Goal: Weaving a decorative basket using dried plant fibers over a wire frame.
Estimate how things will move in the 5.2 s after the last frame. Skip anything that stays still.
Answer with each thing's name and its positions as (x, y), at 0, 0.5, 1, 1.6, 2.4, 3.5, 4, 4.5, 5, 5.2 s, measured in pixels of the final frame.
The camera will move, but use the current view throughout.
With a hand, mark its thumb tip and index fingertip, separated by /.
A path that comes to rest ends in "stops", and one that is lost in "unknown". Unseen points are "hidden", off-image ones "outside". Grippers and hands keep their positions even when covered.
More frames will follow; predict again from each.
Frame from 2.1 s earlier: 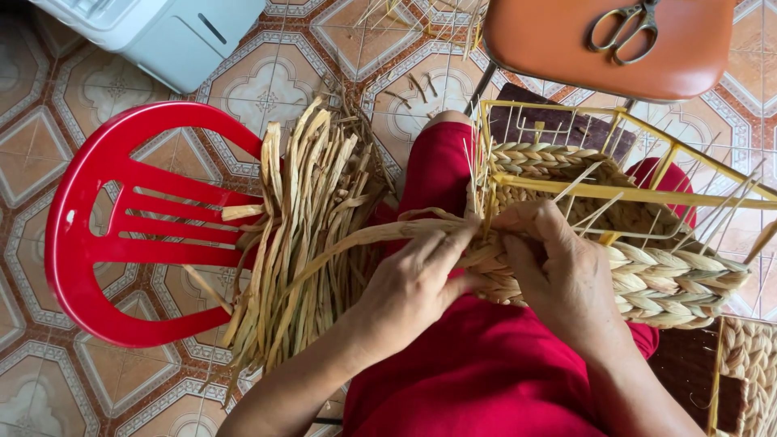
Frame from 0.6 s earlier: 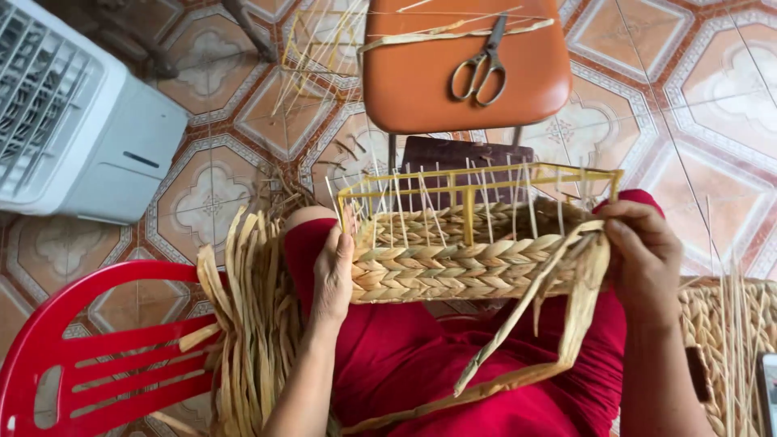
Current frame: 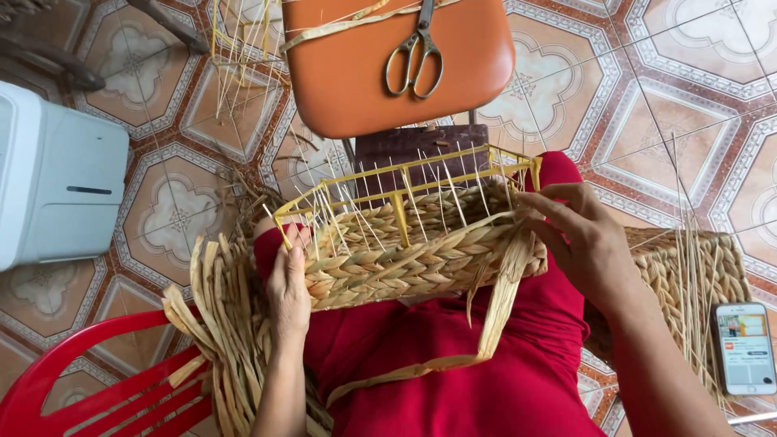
woven basket with yellow wire frame: (410, 237) (406, 246) (409, 252) stops
left hand: (289, 248)/(289, 223) (469, 323)/(475, 313) (508, 264)/(500, 243) (509, 257)/(510, 238) (461, 268)/(464, 249) (436, 254)/(419, 215) (479, 283)/(444, 253) (447, 240)/(444, 240) (460, 256)/(446, 250) (461, 229)/(453, 234)
right hand: (528, 224)/(521, 197) (539, 225)/(540, 217) (537, 228)/(533, 215) (524, 234)/(520, 229) (505, 257)/(493, 232) (492, 242)/(491, 228) (492, 233)/(502, 228) (511, 231)/(503, 212) (482, 237)/(486, 225) (487, 235)/(488, 228)

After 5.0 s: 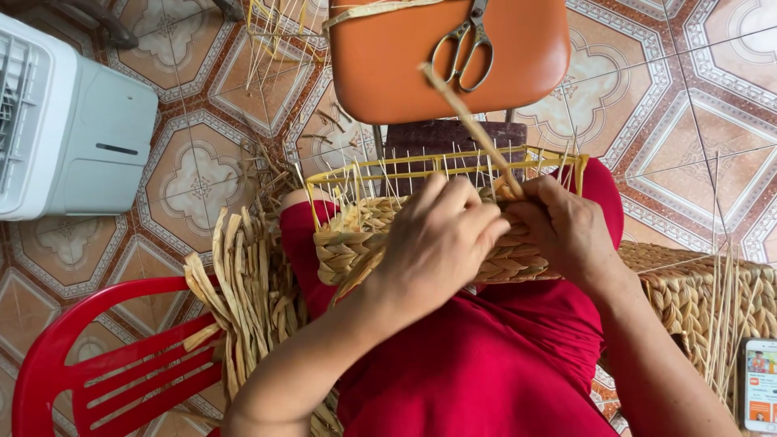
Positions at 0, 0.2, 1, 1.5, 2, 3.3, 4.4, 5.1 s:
woven basket with yellow wire frame: (443, 221) (444, 220) (443, 219) (441, 217) (445, 220) (451, 220) (450, 222) (461, 226)
left hand: (498, 220)/(484, 213) (495, 199)/(486, 204) (461, 232)/(456, 211) (422, 235)/(425, 231) (460, 212)/(454, 215) (483, 246)/(445, 229) (473, 227)/(466, 228) (357, 231)/(345, 225)
right hand: (517, 206)/(522, 195) (521, 205)/(523, 199) (503, 205)/(511, 201) (486, 229)/(480, 199) (488, 211)/(495, 201) (485, 204)/(487, 188) (477, 205)/(473, 201) (476, 217)/(475, 199)

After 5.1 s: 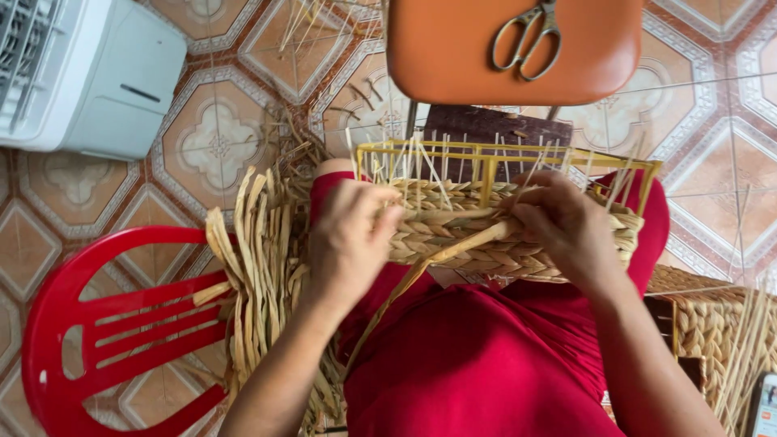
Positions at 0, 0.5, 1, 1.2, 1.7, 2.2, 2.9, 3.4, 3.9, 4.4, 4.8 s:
dried plant fiber strand: hidden (225, 268) (211, 202) (238, 203) (322, 223) (370, 216) (376, 248) (354, 242) (386, 162) (414, 133) (489, 168)
left hand: (395, 205)/(385, 196) (239, 228)/(233, 229) (227, 204)/(236, 203) (280, 197)/(279, 191) (432, 249)/(441, 219) (504, 222)/(508, 194) (503, 222)/(498, 210) (469, 224)/(483, 205) (478, 238)/(464, 202) (468, 207)/(471, 194) (486, 180)/(488, 178)

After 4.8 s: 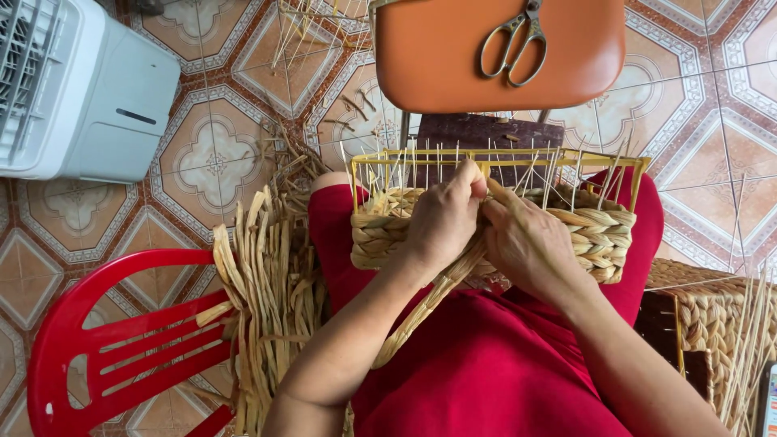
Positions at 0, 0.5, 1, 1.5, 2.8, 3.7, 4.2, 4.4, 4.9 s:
woven basket with yellow wire frame: (494, 218) (496, 216) (493, 216) (495, 220) (504, 214) (511, 211) (513, 210) stops
dried plant fiber strand: (476, 180) (585, 153) (584, 152) (532, 186) (374, 240) (374, 240) (383, 236) (365, 238) (387, 233)
left hand: (476, 189)/(477, 187) (399, 190)/(387, 197) (451, 184)/(451, 187) (431, 246)/(431, 236) (336, 238)/(360, 223) (349, 275)/(353, 271) (461, 250)/(457, 237) (444, 232)/(448, 221) (469, 250)/(461, 245)
right hand: (497, 228)/(494, 215) (496, 224)/(489, 198) (503, 225)/(493, 203) (547, 222)/(535, 201) (616, 217)/(627, 208) outside/(768, 175) (507, 245)/(497, 210) (477, 249)/(472, 217) (489, 224)/(489, 202)

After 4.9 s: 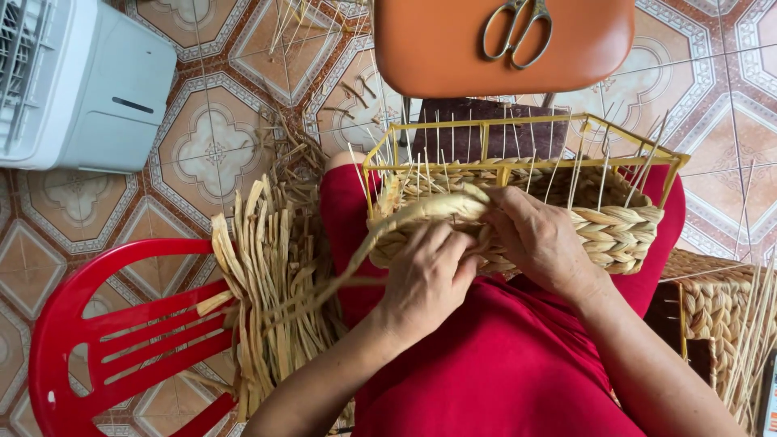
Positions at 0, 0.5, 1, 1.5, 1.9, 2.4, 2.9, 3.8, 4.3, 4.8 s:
dried plant fiber strand: (382, 227) (397, 202) (358, 221) (351, 228) (379, 229) (360, 247) (348, 243) (329, 238) (362, 212) (318, 257)
left hand: (469, 244)/(460, 238) (478, 215)/(476, 212) (456, 225)/(447, 189) (461, 248)/(454, 230) (397, 232)/(396, 215) (491, 325)/(476, 290) (473, 245)/(471, 237) (423, 221)/(420, 212) (437, 211)/(438, 193) (432, 233)/(407, 199)
right hand: (488, 216)/(488, 194) (509, 204)/(505, 197) (476, 224)/(480, 210) (488, 211)/(495, 188) (452, 231)/(452, 209) (468, 214)/(473, 200) (477, 206)/(475, 200) (446, 235)/(444, 205) (455, 210)/(454, 193) (444, 213)/(445, 204)

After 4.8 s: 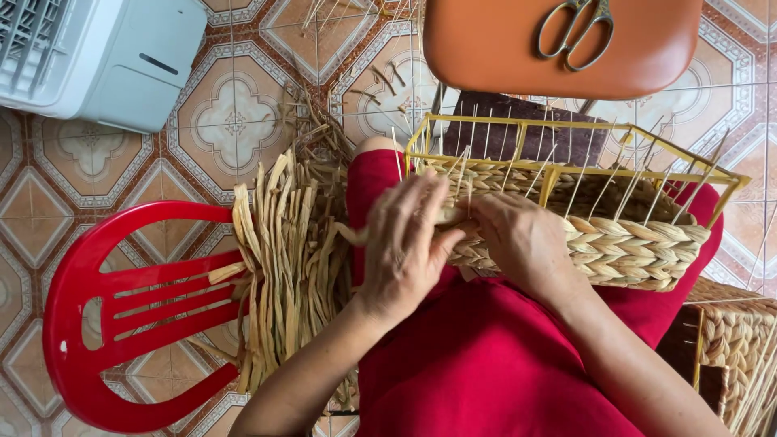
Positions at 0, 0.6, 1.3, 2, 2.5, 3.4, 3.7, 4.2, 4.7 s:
dried plant fiber strand: (364, 235) (366, 220) (408, 212) (349, 243) (353, 229) (361, 204) (362, 196) (395, 213) (391, 211)
left hand: (468, 228)/(450, 190) (446, 251)/(444, 207) (451, 256)/(440, 232) (447, 232)/(451, 214) (425, 238)/(422, 199) (433, 198)/(449, 182) (416, 204)/(419, 202) (387, 218)/(383, 205) (387, 224)/(398, 209)
right hand: (474, 211)/(476, 202) (479, 203)/(489, 193) (461, 210)/(464, 198) (457, 204)/(458, 201) (457, 201)/(469, 193) (455, 208)/(453, 197) (454, 198)/(455, 191) (437, 200)/(443, 194) (419, 224)/(418, 195)

